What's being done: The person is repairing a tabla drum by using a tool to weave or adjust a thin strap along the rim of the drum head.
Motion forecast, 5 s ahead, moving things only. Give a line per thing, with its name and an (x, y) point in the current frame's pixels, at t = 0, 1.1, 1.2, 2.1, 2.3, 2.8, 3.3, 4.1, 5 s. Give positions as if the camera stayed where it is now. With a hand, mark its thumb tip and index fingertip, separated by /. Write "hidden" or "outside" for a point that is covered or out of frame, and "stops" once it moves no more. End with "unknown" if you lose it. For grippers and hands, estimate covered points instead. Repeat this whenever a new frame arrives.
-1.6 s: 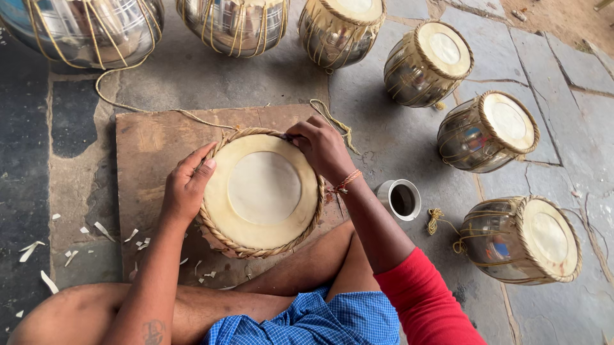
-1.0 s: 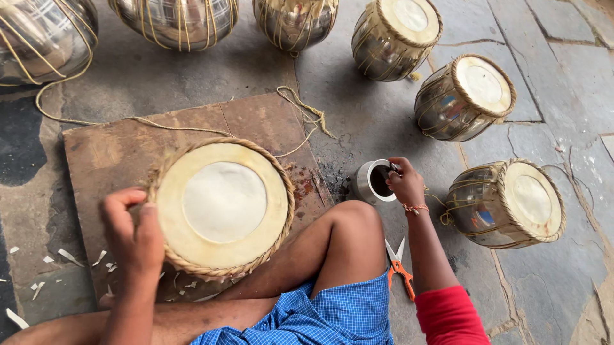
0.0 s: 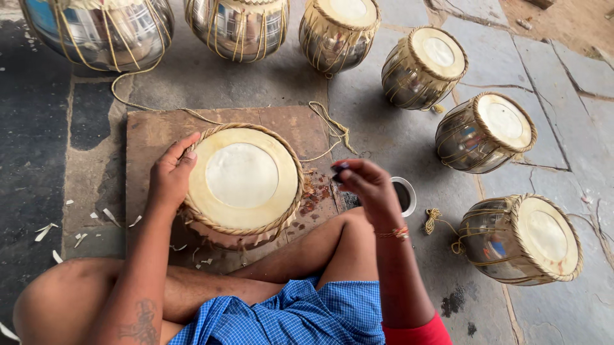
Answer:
small dark wiping rag: (339, 172) hidden hidden hidden (295, 225) (265, 236) (235, 249) (294, 208) (307, 170)
left hand: (196, 154)/(197, 137) (185, 161)/(186, 144) (188, 163)/(188, 145) (191, 163)/(192, 147) (187, 162)/(187, 146) (194, 162)/(186, 143) (195, 163)/(188, 143) (191, 161)/(187, 141) (196, 158)/(190, 138)
right hand: (346, 173)/(341, 166) (183, 230)/(172, 223) (210, 246)/(195, 240) (267, 253)/(250, 252) (300, 221)/(290, 219) (272, 232)/(264, 226) (244, 261)/(231, 251) (297, 209)/(293, 198) (301, 171)/(300, 163)

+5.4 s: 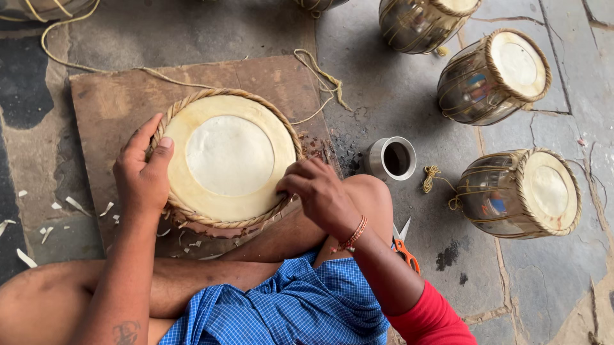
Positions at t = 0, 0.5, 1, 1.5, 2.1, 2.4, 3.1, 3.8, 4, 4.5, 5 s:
steel tabla drum with yellow lacing: (229, 164) (240, 153) (252, 152) (254, 157) (254, 155) (251, 154) (252, 158) (231, 159) (230, 161) (228, 167) (221, 159)
small dark wiping rag: (357, 151) (394, 155) (404, 150) (322, 154) (315, 139) (313, 131) (283, 95) (299, 121) (303, 145) (300, 125) (281, 195)
left hand: (168, 140)/(157, 117) (182, 128)/(174, 106) (193, 122)/(185, 101) (201, 123)/(188, 102) (205, 120)/(189, 99) (199, 116)/(184, 96) (198, 119)/(187, 97) (165, 130)/(158, 106) (160, 147)/(150, 123) (172, 138)/(150, 106) (161, 173)/(137, 150)
right hand: (294, 186)/(280, 187) (395, 157)/(393, 149) (406, 151)/(405, 144) (320, 163)/(318, 148) (314, 141)/(313, 135) (311, 133)/(310, 126) (277, 95)/(276, 88) (300, 119)/(296, 115) (307, 147)/(304, 142) (299, 131)/(299, 117) (294, 196)/(287, 187)

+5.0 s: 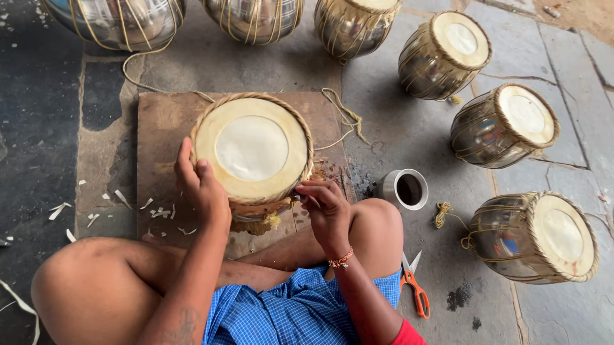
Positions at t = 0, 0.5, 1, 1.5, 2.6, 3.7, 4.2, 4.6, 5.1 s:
steel tabla drum with yellow lacing: (251, 158) (251, 152) (248, 164) (246, 161) (234, 127) (171, 130) (176, 129) (179, 136) (174, 128)
small dark wiping rag: (298, 195) (319, 167) (310, 158) (295, 195) (318, 196) (361, 152) (299, 194) (242, 233) (241, 231)
left hand: (202, 163)/(188, 141) (207, 123)/(206, 101) (206, 145)/(198, 123) (193, 168)/(182, 149) (237, 133)/(236, 120) (114, 112)/(115, 99) (119, 111)/(120, 102) (125, 119)/(123, 110) (126, 116)/(124, 106)
right hand: (309, 197)/(304, 187) (318, 171)/(319, 160) (313, 164)/(314, 156) (297, 197)/(301, 194) (319, 200)/(319, 188) (360, 153)/(358, 152) (312, 201)/(309, 200) (251, 235)/(248, 234) (364, 151)/(359, 151)

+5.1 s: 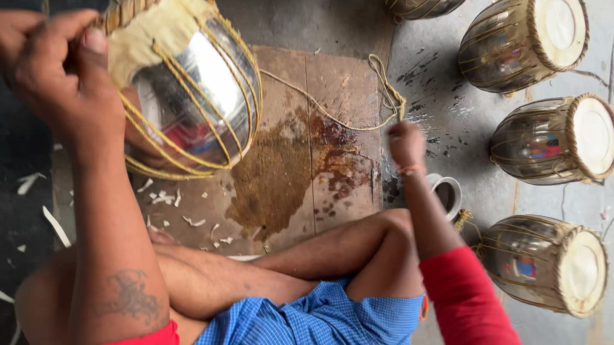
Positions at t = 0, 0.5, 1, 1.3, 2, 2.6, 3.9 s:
steel tabla drum with yellow lacing: (178, 88) (133, 95) (161, 87) (169, 91) (183, 102) (177, 91) (190, 80)
small dark wiping rag: (241, 207) (240, 203) (238, 199) hidden hidden hidden (347, 149)
left hand: (99, 59)/(96, 41) (9, 67)/(15, 54) (52, 52)/(56, 35) (60, 49)/(62, 33) (91, 69)/(90, 54) (90, 65)/(91, 46) (90, 49)/(93, 36)
right hand: (395, 134)/(389, 132) (295, 142)/(292, 134) (244, 208)/(239, 204) (373, 129)/(374, 125) (402, 124)/(403, 128) (364, 146)/(376, 147) (354, 153)/(351, 149)

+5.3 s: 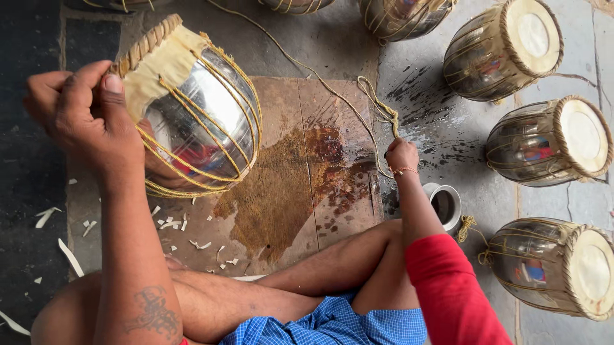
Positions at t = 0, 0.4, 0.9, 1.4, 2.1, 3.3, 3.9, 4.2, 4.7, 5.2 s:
steel tabla drum with yellow lacing: (189, 110) (175, 110) (172, 107) (152, 105) (173, 102) (180, 114) (179, 112) (176, 112) (179, 117) (182, 114)
small dark wiping rag: (389, 154) (215, 221) (370, 154) (353, 150) (326, 144) (333, 203) (358, 169) (335, 167) (400, 159) (392, 149)
left hand: (109, 83)/(107, 71) (89, 89)/(89, 79) (91, 95)/(90, 81) (49, 88)/(59, 82) (84, 90)/(86, 75) (107, 103)/(116, 95) (106, 103)/(114, 95) (103, 100)/(112, 93) (103, 97)/(109, 90) (101, 90)/(101, 77)
right hand: (375, 140)/(375, 142) (228, 226)/(221, 223) (363, 153)/(365, 147) (276, 169)/(272, 159) (342, 144)/(338, 141) (344, 201)/(340, 192) (360, 170)/(364, 161) (337, 171)/(339, 167) (391, 152)/(394, 145) (384, 143)/(383, 146)

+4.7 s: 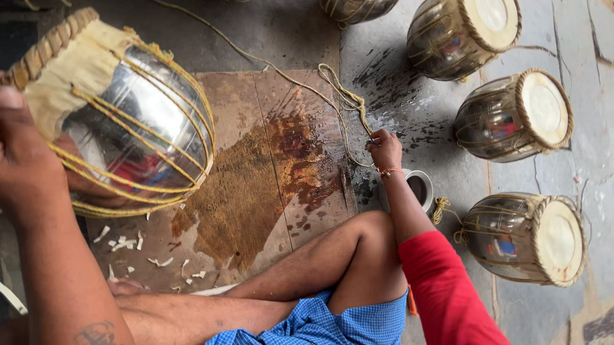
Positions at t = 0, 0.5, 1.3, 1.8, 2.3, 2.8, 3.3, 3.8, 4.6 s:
steel tabla drum with yellow lacing: (117, 118) (114, 116) (117, 113) (114, 106) (103, 109) (81, 120) (78, 122) (81, 127) (108, 114)
small dark wiping rag: (373, 142) (365, 132) (289, 139) (330, 109) (364, 104) (190, 211) (289, 147) (289, 158) (315, 139)
left hand: (12, 104)/(25, 94) outside/(1, 81) (21, 104)/(19, 89) (23, 101)/(16, 85) (14, 114)/(2, 97) outside outside outside (23, 97)/(25, 78)
right hand: (364, 136)/(366, 128) (356, 127)/(355, 129) (296, 140)/(294, 135) (326, 118)/(327, 112) (356, 101)/(358, 97) (207, 200)/(191, 189) (294, 145)/(289, 146) (284, 166)/(279, 163) (315, 143)/(315, 141)

